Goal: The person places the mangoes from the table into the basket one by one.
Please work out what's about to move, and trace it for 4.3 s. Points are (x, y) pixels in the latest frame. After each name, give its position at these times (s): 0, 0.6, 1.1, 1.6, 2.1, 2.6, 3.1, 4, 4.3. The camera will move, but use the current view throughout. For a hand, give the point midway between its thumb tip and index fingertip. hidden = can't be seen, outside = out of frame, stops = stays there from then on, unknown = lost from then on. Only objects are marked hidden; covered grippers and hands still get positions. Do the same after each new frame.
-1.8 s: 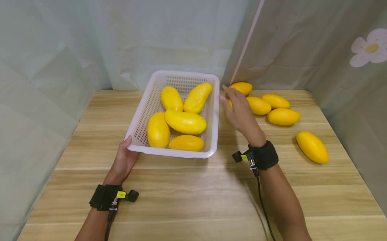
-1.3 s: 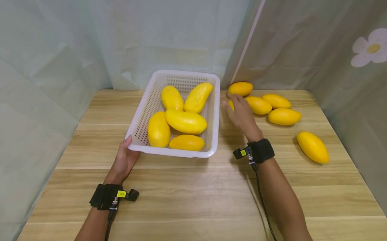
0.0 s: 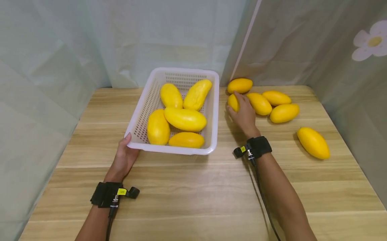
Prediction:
yellow mango: (235, 103) (235, 103) (235, 102) (235, 101) (234, 99) (233, 98) (230, 97) (221, 98) (215, 102)
right hand: (225, 98) (226, 99) (225, 98) (226, 96) (224, 95) (223, 93) (219, 92) (209, 95) (203, 98)

